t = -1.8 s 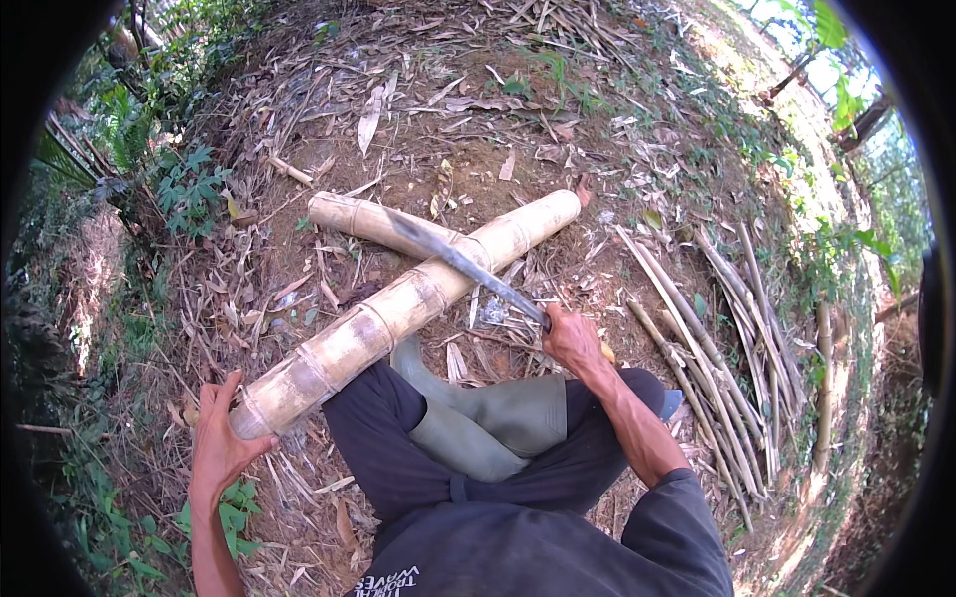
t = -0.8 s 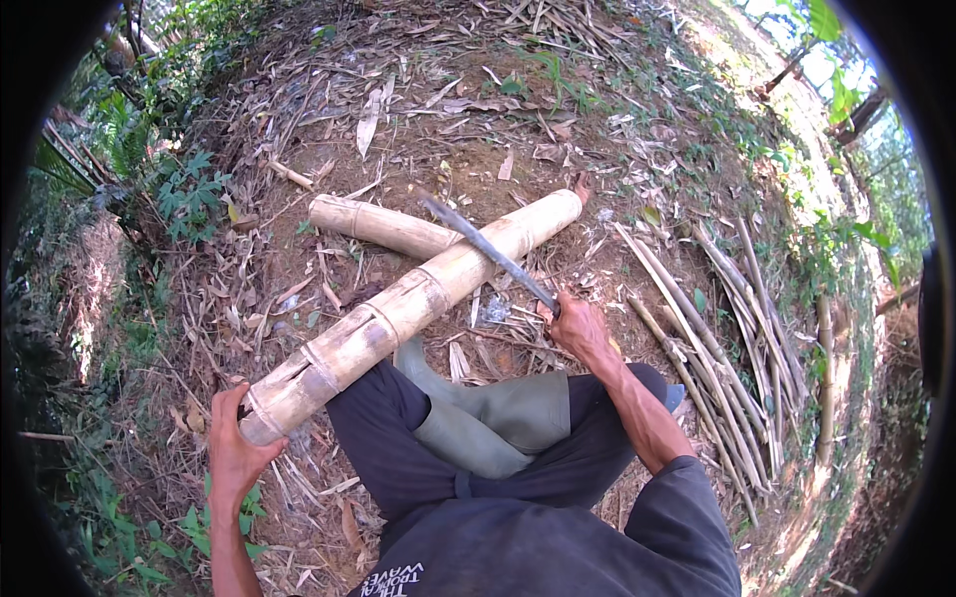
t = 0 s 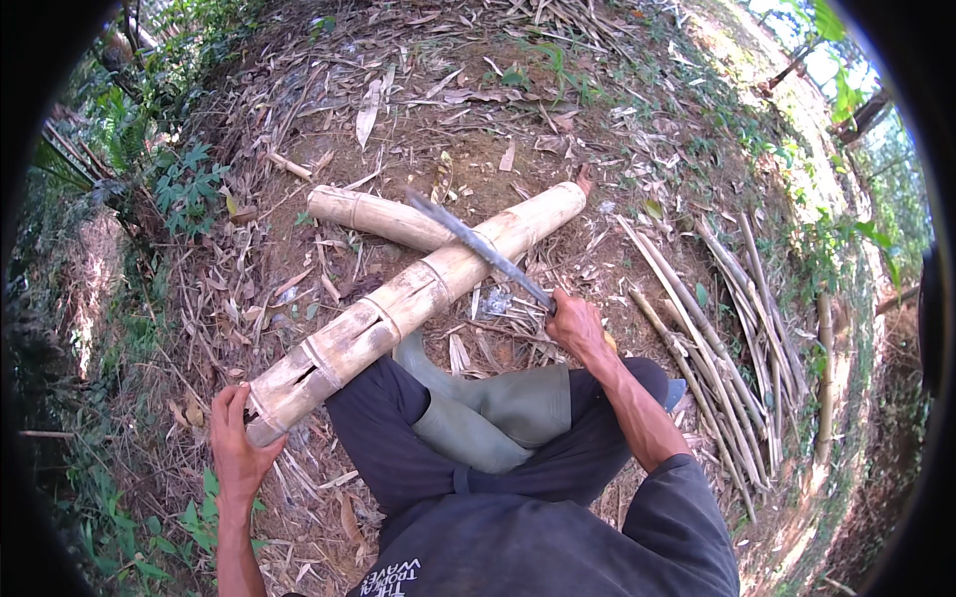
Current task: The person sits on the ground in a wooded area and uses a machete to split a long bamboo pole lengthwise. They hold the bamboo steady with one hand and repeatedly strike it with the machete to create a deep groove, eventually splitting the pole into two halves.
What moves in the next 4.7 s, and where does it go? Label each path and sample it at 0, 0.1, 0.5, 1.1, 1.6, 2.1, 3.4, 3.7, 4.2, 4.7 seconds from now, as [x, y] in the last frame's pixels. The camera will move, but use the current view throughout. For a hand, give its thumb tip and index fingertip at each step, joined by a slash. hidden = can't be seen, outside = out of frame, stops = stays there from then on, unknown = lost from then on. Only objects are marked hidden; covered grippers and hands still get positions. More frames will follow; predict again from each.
long thick bamboo pole: [426, 288] [427, 286] [424, 287] [427, 287] [431, 286] [433, 295] [432, 270] [431, 268] [424, 270] [423, 265]
machete with wooden handle: [488, 254] [513, 236] [477, 263] [482, 262] [511, 240] [479, 270] [486, 251] [491, 247] [474, 260] [519, 231]
left hand: [277, 438]/[244, 387] [276, 438]/[245, 388] [273, 435]/[245, 389] [275, 436]/[254, 396] [283, 434]/[268, 401] [279, 443]/[279, 414] [283, 427]/[260, 372] [283, 426]/[248, 365] [281, 424]/[247, 368] [277, 415]/[248, 363]

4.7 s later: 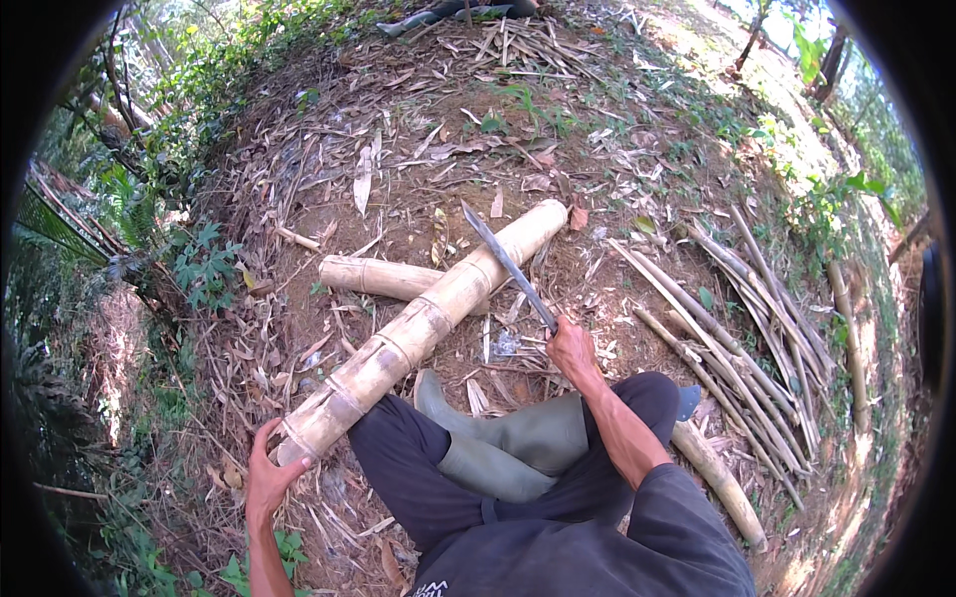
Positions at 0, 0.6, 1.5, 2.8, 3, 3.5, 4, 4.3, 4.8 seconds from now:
long thick bamboo pole: [427, 319] [439, 337] [444, 341] [444, 348] [451, 347] [440, 334] [447, 327] [447, 320] [452, 316]
machete with wooden handle: [515, 273] [483, 308] [489, 312] [505, 306] [538, 274] [502, 302] [539, 273] [510, 294] [505, 300]
left hand: [309, 465]/[279, 421] [326, 481]/[298, 440] [330, 483]/[314, 448] [338, 485]/[317, 455] [339, 484]/[322, 456] [335, 477]/[303, 434] [332, 469]/[300, 424] [330, 463]/[296, 419] [326, 461]/[296, 417]
right hand: [551, 342]/[556, 336] [567, 338]/[569, 328] [568, 343]/[574, 333] [587, 336]/[587, 328] [596, 317]/[596, 312] [578, 336]/[580, 326] [586, 331]/[590, 323] [565, 338]/[574, 331] [571, 338]/[571, 332]

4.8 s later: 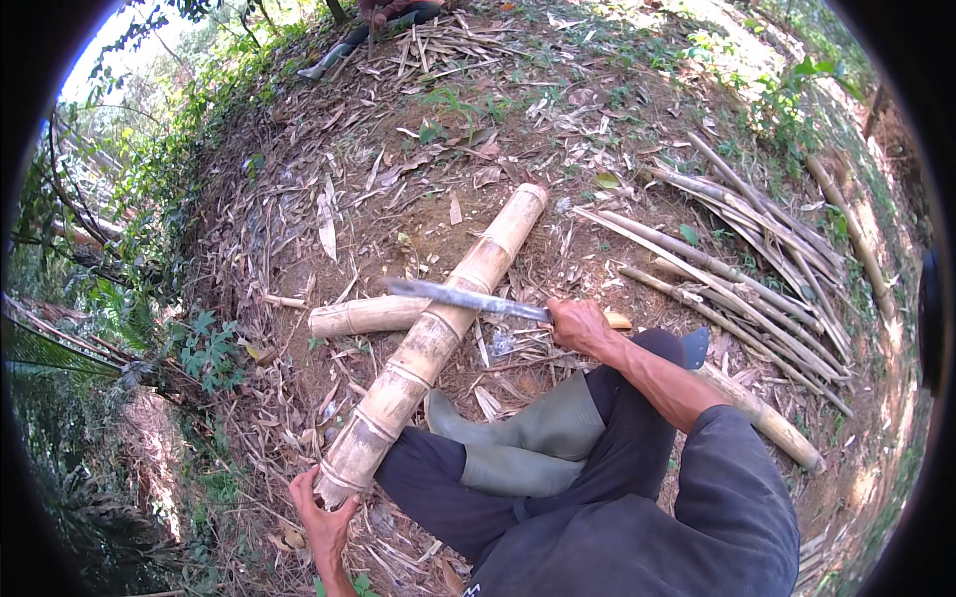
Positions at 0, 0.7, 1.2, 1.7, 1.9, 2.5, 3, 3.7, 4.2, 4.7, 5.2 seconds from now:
long thick bamboo pole: [435, 334] [429, 332] [422, 347] [402, 377] [393, 395] [374, 398] [396, 368] [420, 336] [407, 312] [408, 321] [413, 346]
machete with wooden handle: [484, 301] [492, 277] [684, 205] [714, 317] [709, 312] [715, 320] [714, 333] [691, 312] [686, 304] stops
left hand: [356, 501]/[318, 469] [348, 492]/[314, 462] [330, 480]/[308, 462] [309, 476]/[306, 461] [318, 480]/[301, 456] [306, 458]/[319, 453] [304, 458]/[323, 448] [307, 473]/[337, 470] [289, 470]/[306, 456] [298, 473]/[315, 461] [337, 477]/[328, 456]
right hand: [560, 319]/[559, 312] [562, 304]/[563, 298] [656, 241]/[657, 240] [684, 346]/[686, 344] [683, 341]/[685, 344] [692, 346]/[693, 350] [680, 382]/[679, 380] [662, 355]/[661, 355] [660, 354]/[658, 354] [658, 352]/[658, 352] [663, 348]/[663, 348]

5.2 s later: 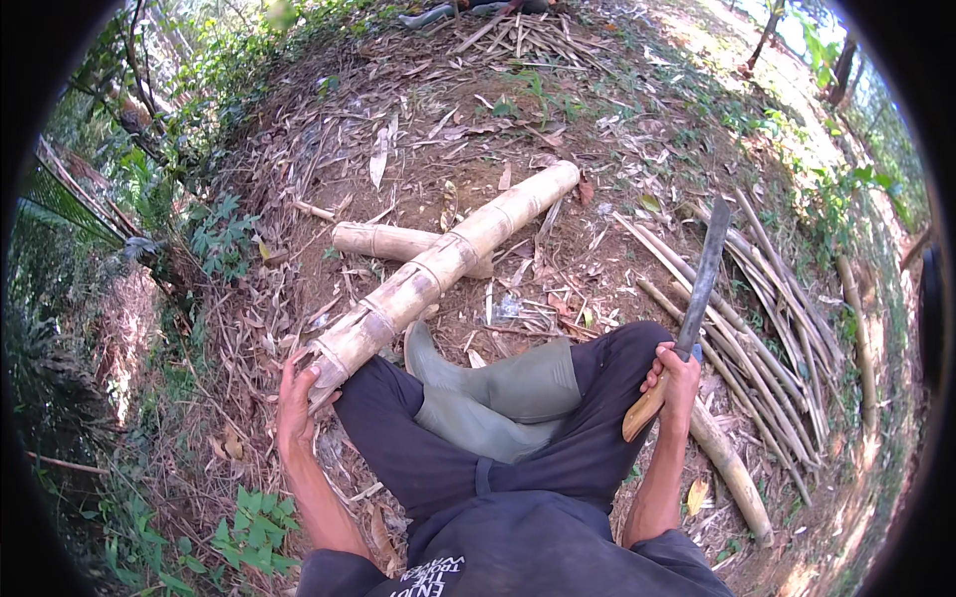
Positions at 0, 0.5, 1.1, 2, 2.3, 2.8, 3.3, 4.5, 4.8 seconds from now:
long thick bamboo pole: [433, 269] [427, 275] [425, 275] [414, 282] stops
machete with wooden handle: [696, 307] [697, 302] [695, 302] [464, 235] [431, 291] [472, 252] [447, 278] [461, 274] [459, 273]
left hand: [312, 367]/[309, 348] [321, 362]/[305, 350] [320, 363]/[303, 350] [301, 376]/[285, 361] [303, 377]/[289, 363] [310, 383]/[291, 364] [311, 385]/[289, 361] [329, 386]/[294, 356] [332, 390]/[295, 358]
right hand: [663, 347]/[663, 348] [666, 345]/[665, 348] [665, 346]/[664, 347] [545, 299]/[548, 289] [511, 324]/[509, 315] [532, 301]/[533, 294] [527, 307]/[527, 298] [541, 304]/[544, 294] [538, 305]/[544, 295]

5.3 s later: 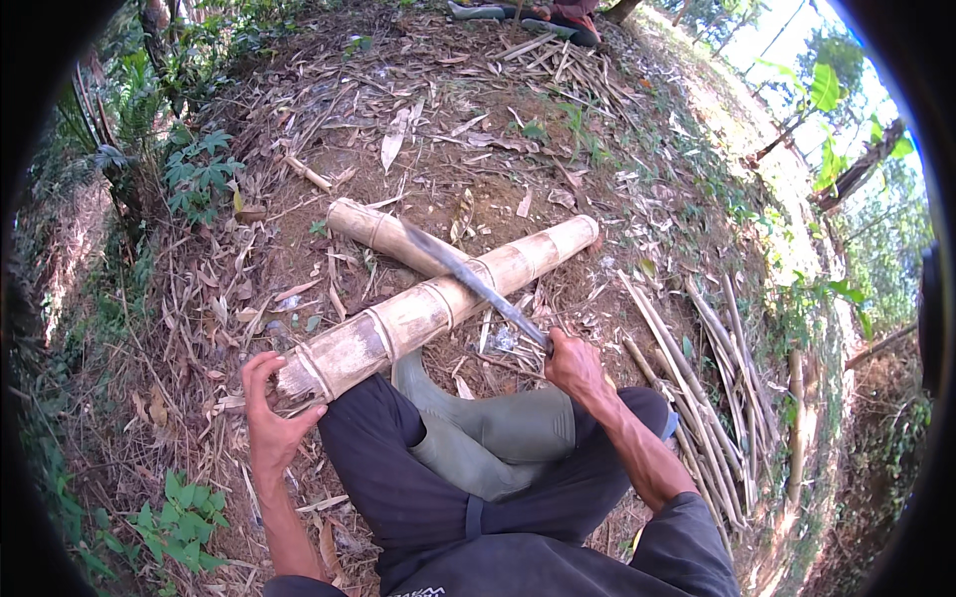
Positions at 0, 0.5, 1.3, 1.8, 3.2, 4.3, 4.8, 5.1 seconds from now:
machete with wooden handle: [484, 291] [517, 279] [525, 273] [496, 299] [503, 295] [494, 309] [535, 288] [536, 280]
left hand: [326, 411]/[287, 361] [327, 413]/[290, 365] [320, 409]/[290, 358] [314, 395]/[275, 351] [327, 411]/[288, 360] [283, 368]/[278, 357] [284, 363]/[266, 355] [283, 363]/[256, 343]
right hand: [553, 346]/[559, 341] [559, 346]/[565, 338] [570, 348]/[571, 339] [571, 353]/[571, 344] [570, 351]/[574, 342] [571, 361]/[572, 351] [578, 350]/[582, 342] [575, 348]/[576, 339]

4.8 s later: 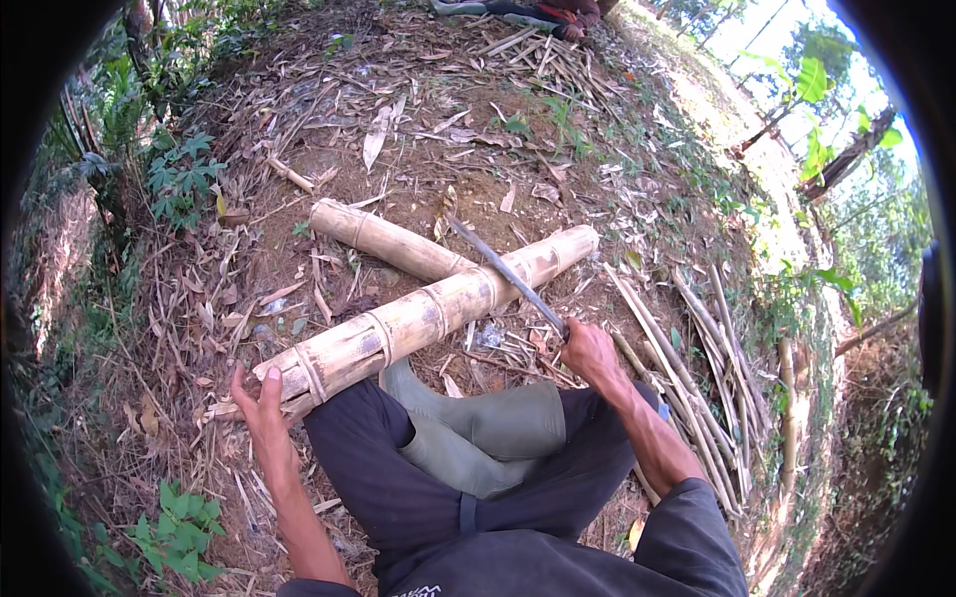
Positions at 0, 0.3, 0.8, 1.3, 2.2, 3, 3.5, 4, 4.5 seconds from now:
long thick bamboo pole: [433, 309] [433, 307] [434, 314] [437, 318] [439, 326] [437, 303] [442, 306] [447, 323] [444, 323]
machete with wooden handle: [515, 282] [516, 274] [480, 297] [478, 311] [475, 315] [511, 281] [478, 308] [506, 299] [515, 299]
left hand: [266, 371]/[249, 363] [265, 371]/[237, 351] [281, 389]/[238, 356] [290, 399]/[237, 359] [305, 420]/[247, 368] [269, 361]/[263, 350] [280, 380]/[256, 346] [280, 380]/[252, 356] [275, 367]/[275, 356]
right hand: [562, 343]/[566, 335] [558, 341]/[560, 332] [554, 353]/[553, 338] [557, 355]/[558, 347] [564, 360]/[562, 347] [558, 346]/[563, 343] [554, 357]/[557, 351] [561, 359]/[561, 349] [571, 361]/[567, 343]

